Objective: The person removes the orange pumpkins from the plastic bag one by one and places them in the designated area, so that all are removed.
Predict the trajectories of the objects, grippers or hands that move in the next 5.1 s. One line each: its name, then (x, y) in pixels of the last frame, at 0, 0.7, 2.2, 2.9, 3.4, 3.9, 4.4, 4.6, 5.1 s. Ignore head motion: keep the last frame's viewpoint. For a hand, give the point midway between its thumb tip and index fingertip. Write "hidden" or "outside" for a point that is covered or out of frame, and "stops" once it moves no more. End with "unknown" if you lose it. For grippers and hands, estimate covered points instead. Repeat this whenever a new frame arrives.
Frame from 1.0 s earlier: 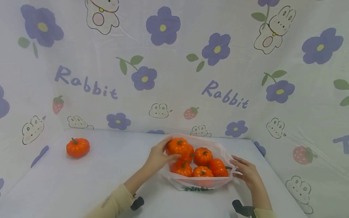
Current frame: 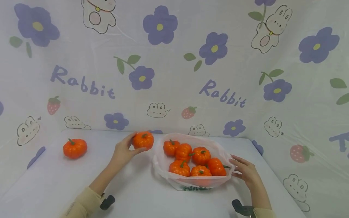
small orange pumpkin: (143, 141) (121, 141) (98, 148) (96, 149) stops
left hand: (148, 138) (128, 137) (108, 142) (108, 141) (123, 137) (138, 138) (152, 143) (157, 144) (169, 148)

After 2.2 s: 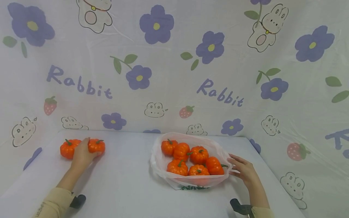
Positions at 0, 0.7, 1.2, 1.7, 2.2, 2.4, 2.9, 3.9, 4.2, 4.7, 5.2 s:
left hand: (105, 142) (106, 141) (121, 137) (136, 138) (150, 142) (154, 144) (167, 147) (177, 156) (177, 158) (178, 162) (179, 163)

